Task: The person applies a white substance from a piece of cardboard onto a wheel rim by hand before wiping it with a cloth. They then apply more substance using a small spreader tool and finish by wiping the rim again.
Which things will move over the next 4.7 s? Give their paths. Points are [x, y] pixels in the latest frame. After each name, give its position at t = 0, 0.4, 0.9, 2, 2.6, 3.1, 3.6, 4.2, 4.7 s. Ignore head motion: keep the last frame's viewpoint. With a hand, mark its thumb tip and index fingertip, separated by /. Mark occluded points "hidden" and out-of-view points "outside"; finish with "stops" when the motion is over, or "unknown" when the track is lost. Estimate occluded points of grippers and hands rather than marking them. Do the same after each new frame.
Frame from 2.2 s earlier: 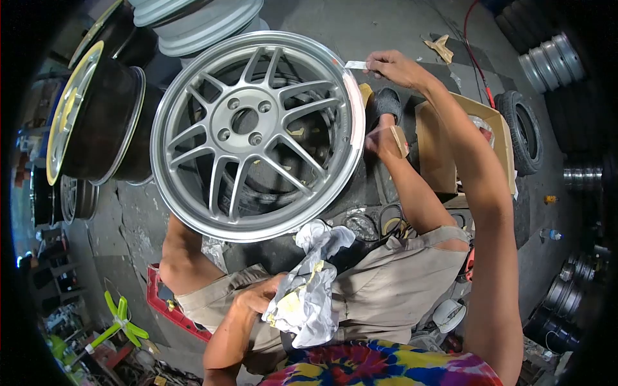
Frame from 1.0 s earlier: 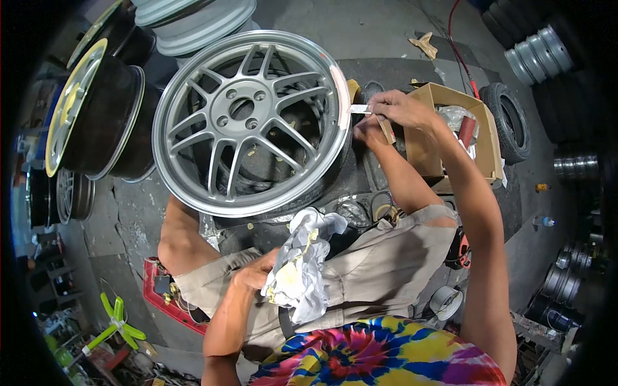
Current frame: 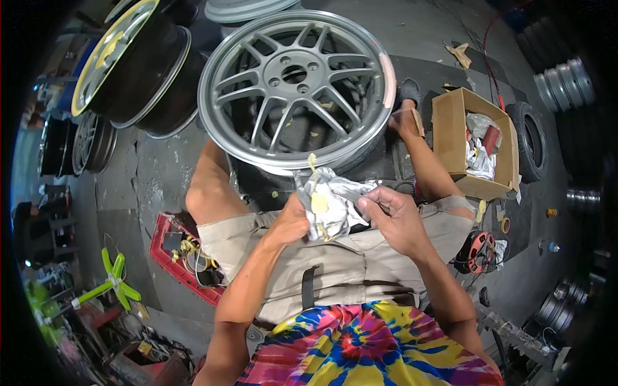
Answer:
small metal spreader blade: [355, 201] [352, 229] [357, 279] [416, 171] [414, 165] [412, 164] [413, 164] [420, 163] [424, 166]
white rag with yellow stains: [328, 205] [330, 212] [326, 249] [263, 104] [307, 56] [307, 55] [305, 56] [318, 56] [379, 88]
left hand: [334, 213]/[338, 195] [332, 231]/[339, 214] [322, 291]/[336, 262] [289, 43]/[298, 35] [371, 43]/[377, 36] [376, 44]/[369, 38] [368, 37]/[359, 33] [376, 46]/[367, 41] [396, 63]/[386, 64]
right hand: [360, 205]/[359, 210] [356, 235]/[364, 232] [368, 286]/[377, 276] [419, 186]/[418, 190] [419, 178]/[419, 181] [419, 176]/[419, 178] [419, 177]/[419, 178] [421, 177]/[423, 173] [423, 176]/[423, 173]

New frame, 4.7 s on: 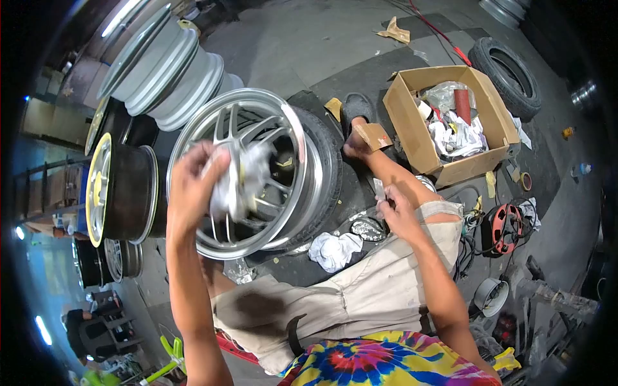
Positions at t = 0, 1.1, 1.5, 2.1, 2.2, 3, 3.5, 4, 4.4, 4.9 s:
small metal spreader blade: [380, 190] [369, 164] [334, 187] [262, 236] [262, 237] [269, 235] [273, 276] [269, 262] [279, 265] [321, 255]
white rag with yellow stains: [241, 181] [341, 256] stops
flat cardboard piece with putty: [373, 136] [350, 130] [263, 220] [241, 233] [245, 233] [254, 230] [251, 228] [251, 236] [231, 242] [200, 296]
left hand: [229, 159]/[230, 161] [321, 280]/[327, 269] [251, 272]/[272, 255] [229, 290]/[235, 279] [232, 293]/[239, 282] [239, 285]/[247, 272] [240, 285]/[248, 273] [236, 286]/[244, 272] [227, 286]/[235, 272] [202, 301]/[206, 296]
right hand: [381, 202]/[382, 197] [378, 156]/[367, 148] [312, 278]/[283, 277] [272, 246]/[277, 245] [272, 245]/[277, 246] [281, 245]/[286, 247] [276, 276]/[286, 280] [274, 267]/[284, 270] [280, 269]/[293, 275] [322, 259]/[326, 262]

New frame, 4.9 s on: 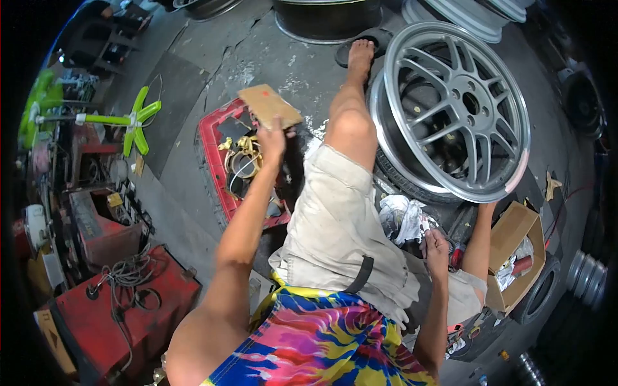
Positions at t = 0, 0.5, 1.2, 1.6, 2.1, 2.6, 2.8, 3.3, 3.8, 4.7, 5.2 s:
small metal spreader blade: [426, 228] [408, 221] [401, 216] [401, 206] [383, 216] [372, 215] hidden hidden hidden hidden hidden
white rag with yellow stains: [398, 216] [398, 216] [398, 216] [380, 207] [378, 202] [369, 200] [362, 201] [332, 226] [271, 276] [244, 296] [244, 296]
flat cardboard piece with putty: [269, 106] [312, 134] stops
left hand: [277, 115]/[280, 115] [355, 97]/[347, 85] [340, 197]/[335, 189] [348, 207]/[343, 199] [313, 204]/[308, 199] [293, 209]/[289, 207] [294, 209]/[290, 208] [247, 202]/[244, 201] [281, 187]/[281, 181] [290, 219]/[288, 210] [265, 176]/[261, 170]
right hand: [426, 232]/[419, 234] [410, 227]/[410, 231] [402, 221]/[398, 223] [401, 211]/[395, 210] [386, 219]/[387, 223] [375, 226]/[377, 225] [374, 233]/[369, 227] [379, 238]/[380, 226] [453, 255]/[458, 252] [454, 234]/[458, 235] [443, 244]/[448, 245]

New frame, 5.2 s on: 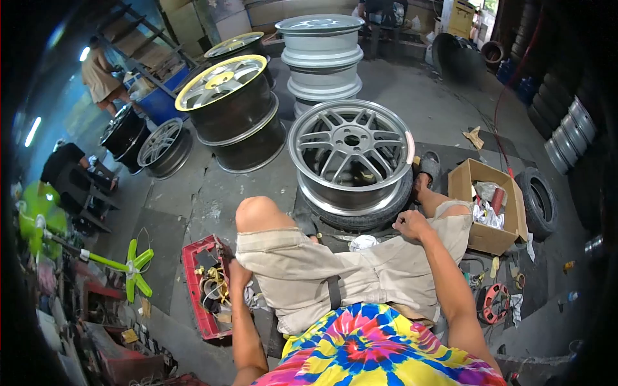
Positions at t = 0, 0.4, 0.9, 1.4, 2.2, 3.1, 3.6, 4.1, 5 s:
left hand: [253, 260]/[250, 259] [260, 141]/[264, 142] [323, 125]/[315, 125] [296, 146]/[289, 155] [297, 150]/[293, 158] stops
right hand: [395, 227]/[401, 226] [426, 187]/[428, 185] [388, 139]/[392, 140] [361, 134]/[370, 137] [427, 263]/[423, 261] [431, 249]/[432, 248] [424, 238]/[419, 235] [425, 245]/[423, 242] [429, 296]/[431, 288]

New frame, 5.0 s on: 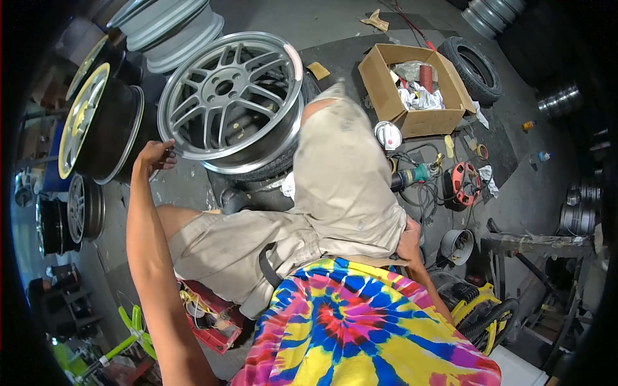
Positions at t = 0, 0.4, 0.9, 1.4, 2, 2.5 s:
right hand: [388, 223]/[387, 211] [380, 243]/[384, 224] unknown

